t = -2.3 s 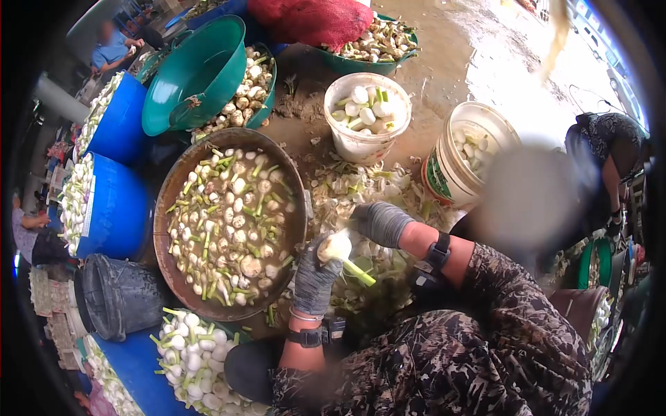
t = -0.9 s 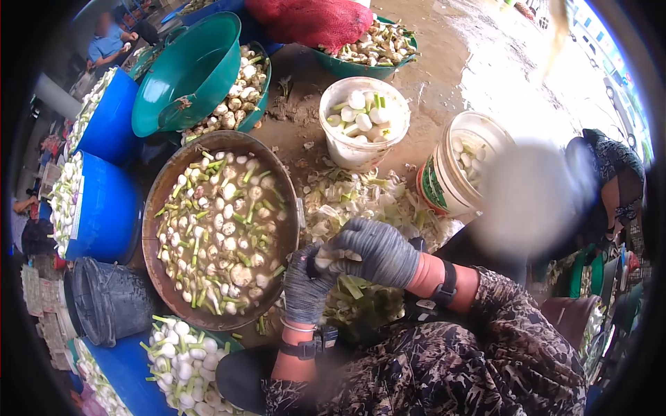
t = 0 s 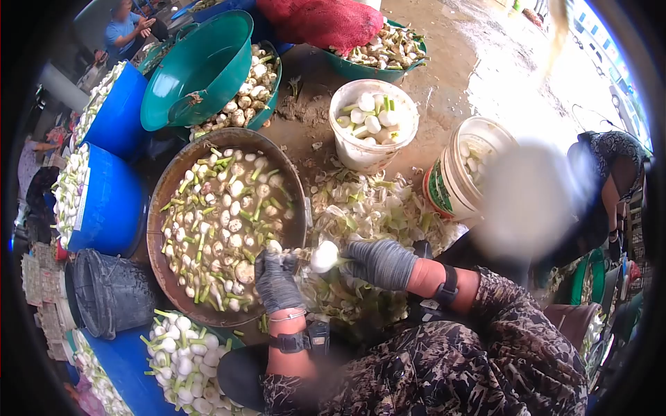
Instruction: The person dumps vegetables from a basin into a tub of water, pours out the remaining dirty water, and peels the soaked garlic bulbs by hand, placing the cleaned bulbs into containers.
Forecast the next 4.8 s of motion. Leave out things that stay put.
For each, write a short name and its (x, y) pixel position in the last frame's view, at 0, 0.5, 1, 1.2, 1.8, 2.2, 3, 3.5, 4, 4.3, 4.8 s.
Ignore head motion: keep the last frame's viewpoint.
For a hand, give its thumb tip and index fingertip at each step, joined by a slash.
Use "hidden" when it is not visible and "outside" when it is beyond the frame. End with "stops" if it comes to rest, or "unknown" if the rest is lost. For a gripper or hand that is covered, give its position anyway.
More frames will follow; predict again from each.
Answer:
garlic bulb with green stalk: (325, 256) (348, 173) hidden hidden hidden hidden hidden hidden hidden hidden hidden
large garlic bulb with green stalk: (245, 272) (245, 272) (245, 272) (245, 272) (244, 251) (302, 245) (313, 245) (327, 266) (322, 260) (317, 267) (272, 254)
left hand: (272, 248)/(273, 244) (315, 253)/(298, 239) (269, 254)/(268, 240) (238, 264)/(237, 253) (226, 271)/(214, 262) (309, 249)/(290, 231) (291, 251)/(300, 224) (334, 273)/(328, 247) (332, 272)/(316, 236) (338, 278)/(329, 252) (265, 257)/(267, 236)
right hand: (345, 267)/(347, 256) (355, 186)/(364, 184) (260, 228)/(266, 224) (250, 273)/(245, 259) (249, 269)/(246, 236) (326, 235)/(322, 222) (375, 202)/(373, 187) (346, 256)/(346, 247) (343, 261)/(344, 246) (346, 263)/(348, 264) (360, 276)/(361, 254)

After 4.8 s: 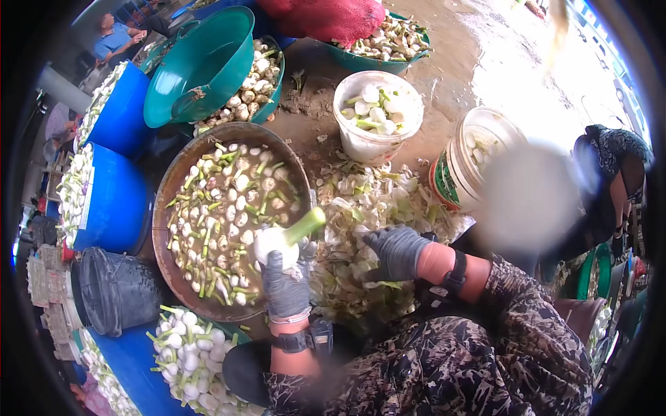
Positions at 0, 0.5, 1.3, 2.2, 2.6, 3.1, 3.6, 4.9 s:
large garlic bulb with green stalk: (277, 245) (328, 223) (329, 243) (330, 249) (345, 260) (347, 256) (355, 260) (322, 240)
left hand: (270, 249)/(272, 228) (335, 258)/(314, 237) (332, 247)/(324, 231) (311, 255)/(322, 225) (357, 274)/(338, 231) (351, 267)/(332, 227) (356, 275)/(338, 229) (316, 243)/(316, 230)
right hand: (366, 268)/(367, 245) (340, 253)/(339, 238) (351, 242)/(350, 231) (357, 229)/(348, 214) (354, 242)/(357, 235) (355, 232)/(357, 228) (349, 238)/(353, 234) (357, 257)/(350, 199)

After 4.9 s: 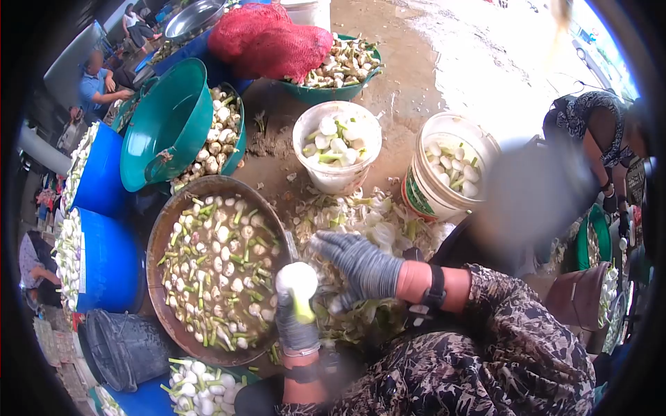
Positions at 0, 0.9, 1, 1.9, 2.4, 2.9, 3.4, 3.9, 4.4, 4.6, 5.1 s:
garlic bulb with green stalk: hidden hidden hidden hidden (242, 287) (276, 287) (294, 280) (302, 286) (306, 288) (313, 293) (321, 292)
left hand: (293, 286)/(293, 274) (306, 286)/(307, 274) (287, 287)/(290, 274) (253, 306)/(256, 298) (244, 307)/(254, 296) (278, 292)/(263, 281) (295, 289)/(281, 275) (294, 288)/(302, 272) (301, 288)/(318, 278) (322, 297)/(313, 277) (339, 304)/(314, 271)
right hand: (332, 294)/(315, 242) (283, 154)/(288, 140) (245, 218)/(252, 210) (250, 288)/(243, 273) (239, 261)/(245, 262) (287, 274)/(288, 266) (308, 260)/(316, 255) (320, 280)/(312, 268) (318, 286)/(318, 274) (317, 278)/(321, 269) (318, 279)/(321, 272)

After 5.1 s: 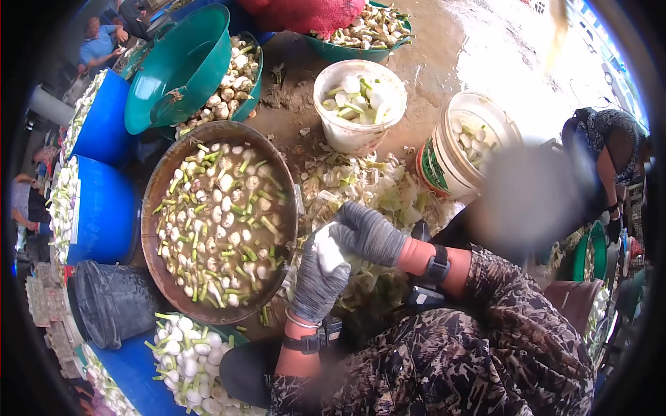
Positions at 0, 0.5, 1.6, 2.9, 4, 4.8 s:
garlic bulb with green stalk: (330, 250) (315, 245) hidden hidden hidden hidden
garlic bulb with green stalk: hidden hidden hidden (301, 229) (319, 250) (319, 242)
left hand: (349, 265)/(326, 226) (325, 250)/(307, 227) (277, 245)/(263, 230) (311, 231)/(298, 223) (332, 256)/(321, 231) (318, 248)/(316, 225)
right hand: (329, 235)/(332, 228) (334, 236)/(336, 230) (257, 176)/(264, 177) (325, 223)/(330, 215) (336, 244)/(339, 232) (342, 241)/(336, 239)

